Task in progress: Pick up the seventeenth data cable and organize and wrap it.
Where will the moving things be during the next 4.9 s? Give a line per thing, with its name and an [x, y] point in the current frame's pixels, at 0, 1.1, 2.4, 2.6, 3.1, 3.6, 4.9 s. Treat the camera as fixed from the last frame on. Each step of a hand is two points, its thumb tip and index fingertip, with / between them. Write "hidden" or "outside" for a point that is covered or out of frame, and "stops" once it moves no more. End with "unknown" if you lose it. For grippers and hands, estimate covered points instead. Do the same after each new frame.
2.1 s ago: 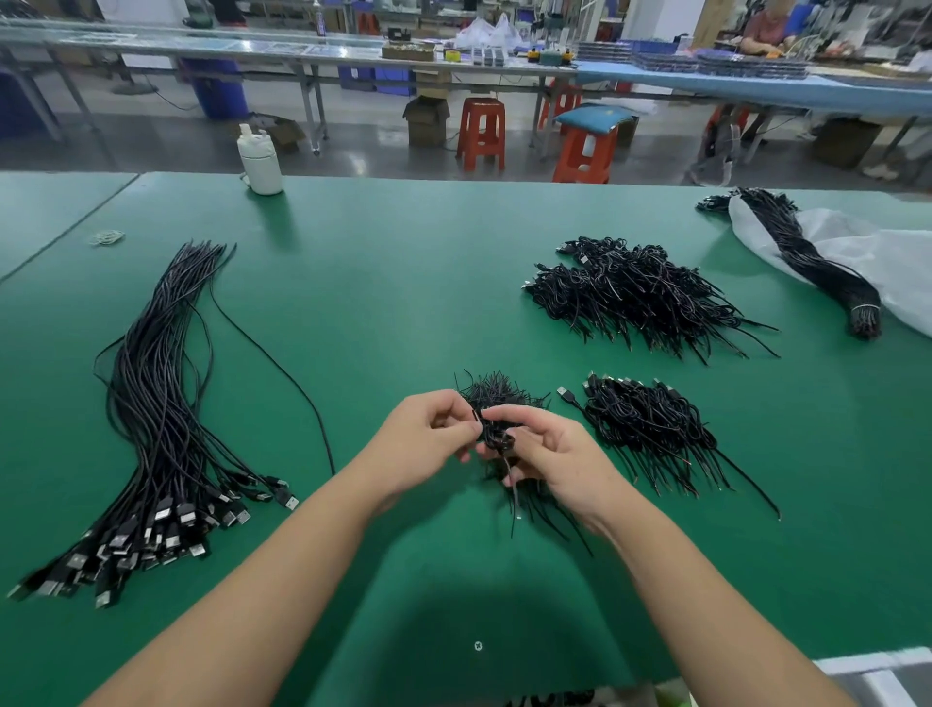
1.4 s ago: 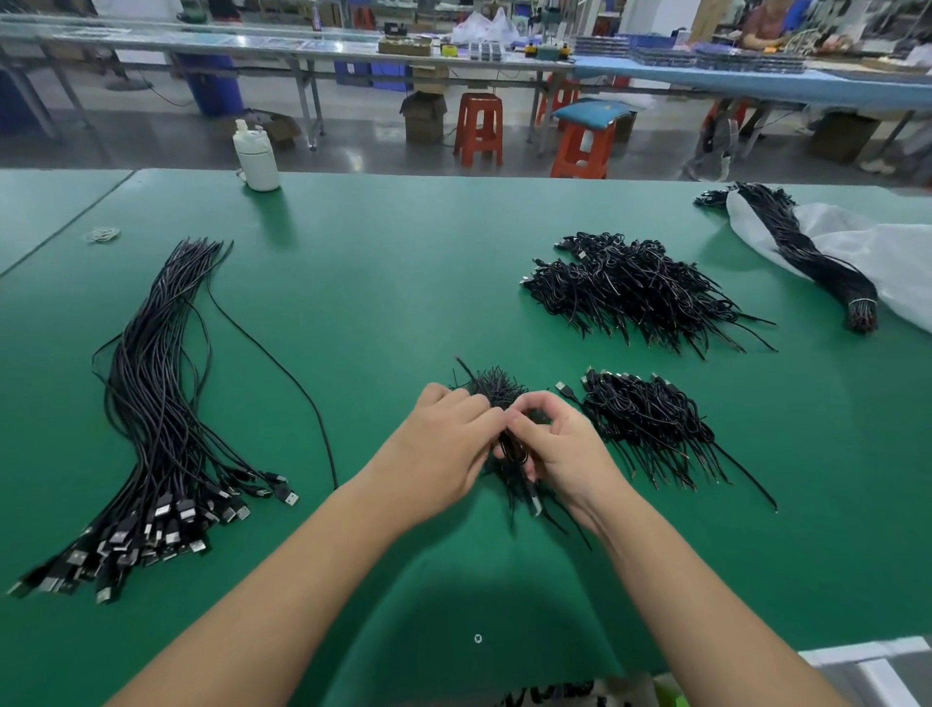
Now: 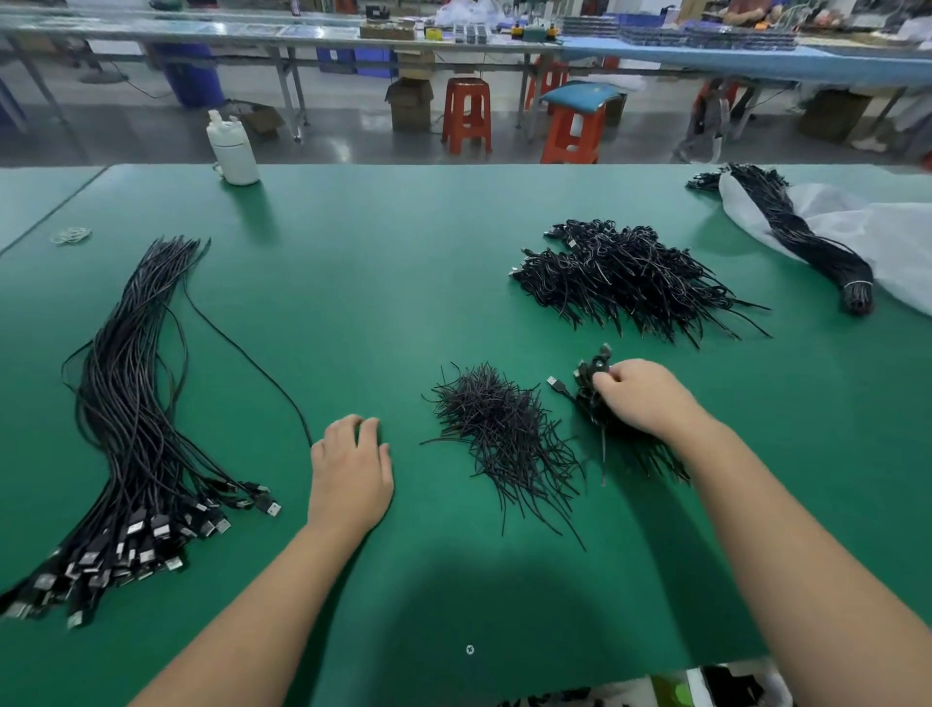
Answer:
black USB data cable: [274, 383] [274, 383] [346, 436] [355, 465] [443, 427] [418, 435] [410, 447]
left hand: [382, 446]/[371, 429] [362, 472]/[372, 452] [456, 443]/[451, 445] [477, 447]/[474, 468] [454, 394]/[495, 388] [433, 396]/[475, 397] [386, 353]/[408, 368]
right hand: [600, 373]/[616, 402] [536, 434]/[542, 417] [478, 411]/[471, 422] [481, 399]/[467, 430] [488, 394]/[437, 402] [439, 432]/[434, 473] [443, 448]/[454, 482]

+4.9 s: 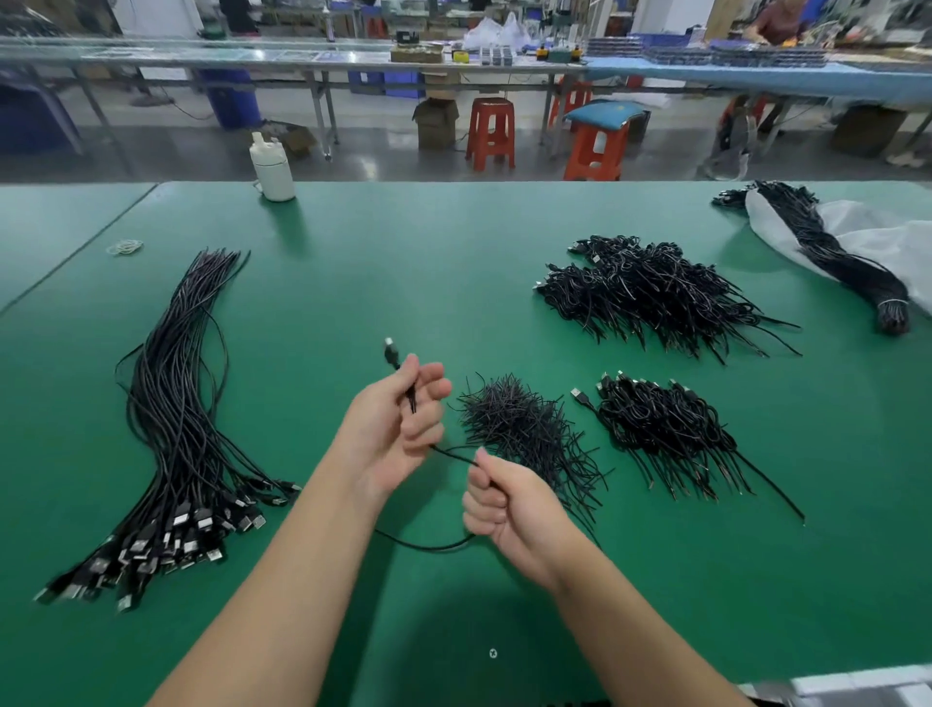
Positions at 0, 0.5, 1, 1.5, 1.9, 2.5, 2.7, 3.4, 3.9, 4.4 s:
black USB data cable: [441, 450] [435, 424] [447, 429] [444, 442] [454, 434] [475, 449] [480, 460] [489, 436] [479, 458] [469, 460]
left hand: [419, 360]/[441, 375] [438, 385]/[469, 406] [470, 390]/[495, 427] [462, 402]/[492, 424] [459, 382]/[487, 404] [502, 413]/[530, 446] [511, 427]/[534, 468] [497, 429]/[508, 469] [486, 436]/[496, 473] [492, 462]/[476, 468]
right hand: [471, 453]/[482, 486] [473, 429]/[473, 458] [478, 440]/[485, 471] [483, 423]/[477, 451] [472, 464]/[462, 491] [460, 483]/[475, 424] [461, 491]/[466, 448] [488, 484]/[493, 476] [491, 468]/[494, 462] [484, 480]/[476, 484]

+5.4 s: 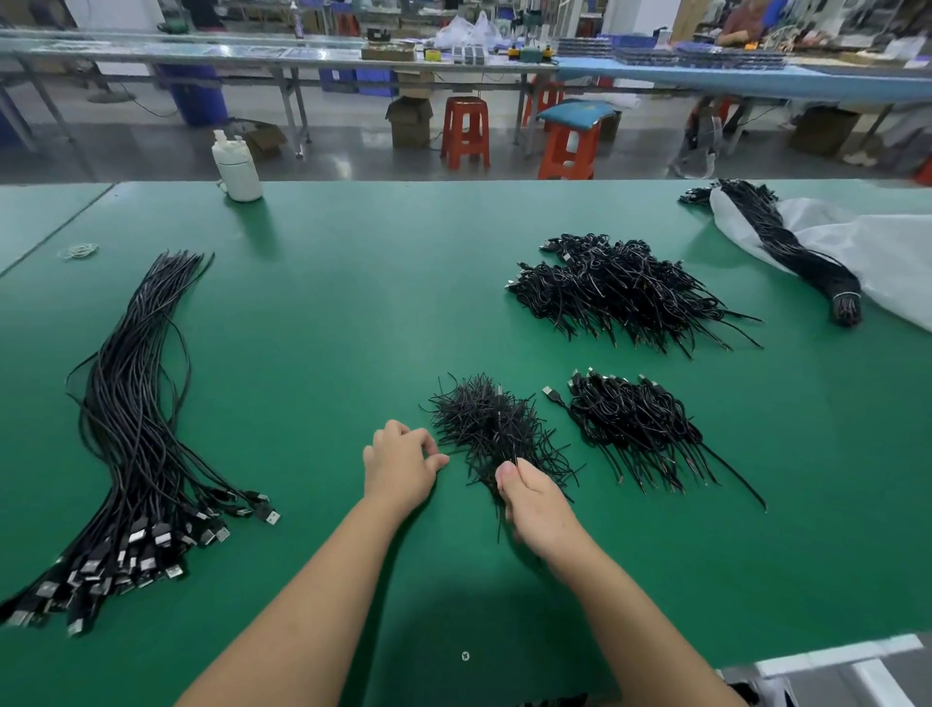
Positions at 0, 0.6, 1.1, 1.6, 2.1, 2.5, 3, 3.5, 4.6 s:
black USB data cable: [504, 459] [464, 461] [472, 460] [458, 475] [440, 496] [446, 495] [453, 500] [452, 472] [477, 465]
black twist tie: [441, 449] [447, 464] [463, 458] [461, 468] [446, 484] [449, 489] [451, 486] [452, 460] [465, 452]
left hand: [447, 451]/[434, 455] [452, 473]/[458, 474] [447, 464]/[456, 473] [449, 462]/[452, 472] [447, 470]/[433, 488] [450, 479]/[452, 494] [443, 483]/[444, 492] [449, 459]/[453, 465] [460, 448]/[455, 458]
right hand: [503, 463]/[506, 494] [460, 467]/[457, 483] [464, 464]/[470, 491] [449, 482]/[464, 502] [439, 502]/[458, 511] [445, 497]/[456, 496] [441, 508]/[464, 493] [465, 466]/[460, 449] [466, 456]/[480, 469]

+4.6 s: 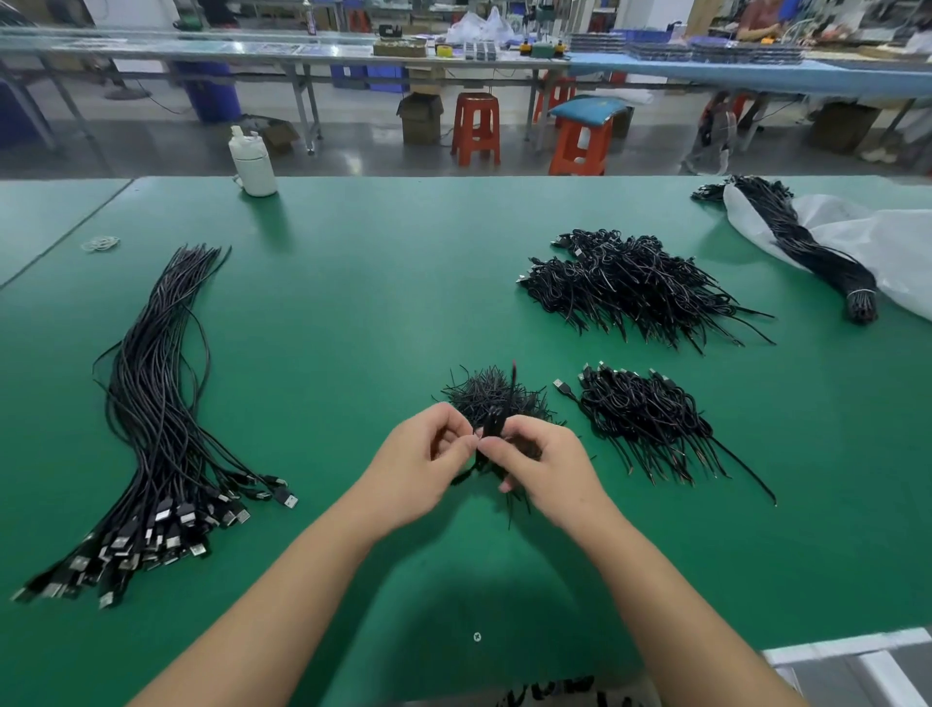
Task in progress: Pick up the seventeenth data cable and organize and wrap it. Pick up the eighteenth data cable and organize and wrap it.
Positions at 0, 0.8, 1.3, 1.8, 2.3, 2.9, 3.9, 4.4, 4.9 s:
black USB data cable: [491, 452] [493, 445] [509, 469] [574, 407] [655, 377] hidden hidden hidden hidden
black twist tie: [479, 439] [473, 425] [504, 447] [574, 405] hidden hidden hidden hidden hidden
left hand: [474, 435]/[470, 444] [465, 431]/[466, 439] [466, 450]/[488, 452] [426, 432]/[423, 421] [392, 452]/[391, 442] [391, 452]/[390, 443] [388, 452]/[389, 441] [384, 443]/[390, 440] [237, 484]/[250, 466]
right hand: [480, 443]/[494, 456] [490, 454]/[472, 429] [497, 442]/[503, 477] [565, 393]/[582, 427] [648, 362]/[674, 392] [571, 387]/[569, 396] [522, 421]/[539, 395] [542, 409]/[558, 388] [553, 438]/[562, 419]

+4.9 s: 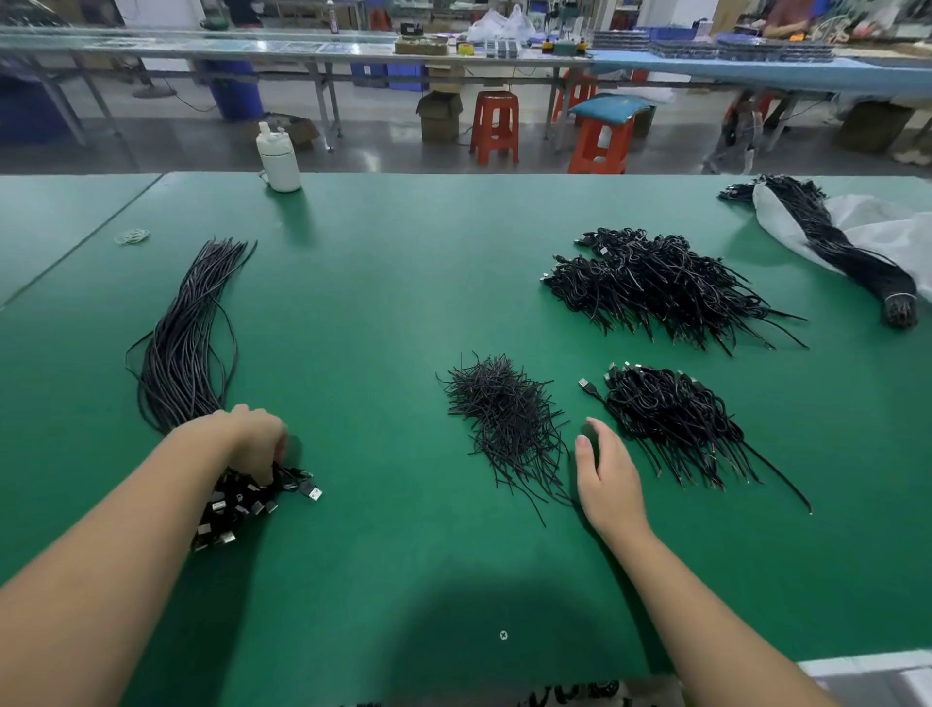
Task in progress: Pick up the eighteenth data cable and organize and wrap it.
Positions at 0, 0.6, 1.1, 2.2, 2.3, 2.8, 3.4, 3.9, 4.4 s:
black USB data cable: [274, 474] [303, 392] [418, 443] [490, 423] [479, 405] [475, 443] [437, 450] [440, 392] [471, 431]
left hand: [265, 474]/[277, 457] [398, 400]/[389, 400] [529, 402]/[525, 407] [492, 369]/[532, 379] [442, 318]/[487, 323] [469, 428]/[475, 468] [476, 398]/[491, 439] [430, 338]/[463, 344] [464, 423]/[456, 456]
right hand: [581, 438]/[589, 419] [576, 439]/[589, 422] [580, 429]/[569, 410] [499, 416]/[487, 442] [490, 421]/[485, 452] [483, 400]/[486, 429] [488, 440]/[487, 460] [467, 450]/[476, 477] [489, 426]/[490, 443]

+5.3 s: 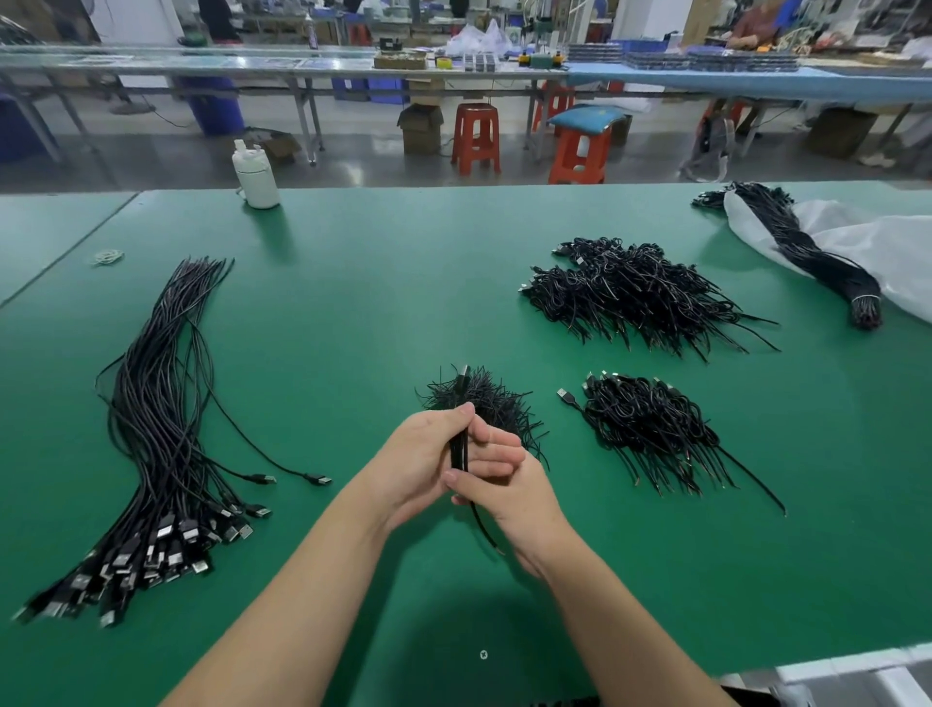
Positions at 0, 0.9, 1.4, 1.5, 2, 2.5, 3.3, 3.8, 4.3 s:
black USB data cable: [460, 450] [479, 430] [471, 430] [476, 434] [485, 427] [600, 440] [598, 444] [560, 433] [543, 428]
black twist tie: hidden hidden hidden hidden hidden [558, 519] [529, 430] [519, 462] [546, 433]
left hand: [481, 403]/[494, 437] [477, 430]/[483, 466] [488, 417]/[470, 421] [501, 435]/[487, 434] [494, 428]/[492, 437] [543, 512]/[550, 493] [524, 421]/[528, 423] [506, 450]/[506, 447] [523, 442]/[531, 446]
right hand: [443, 480]/[456, 429] [459, 463]/[477, 459] [485, 448]/[489, 453] [494, 449]/[487, 453] [495, 451]/[481, 444] [600, 455]/[595, 486] [592, 452]/[587, 489] [554, 433]/[532, 433] [543, 439]/[517, 442]

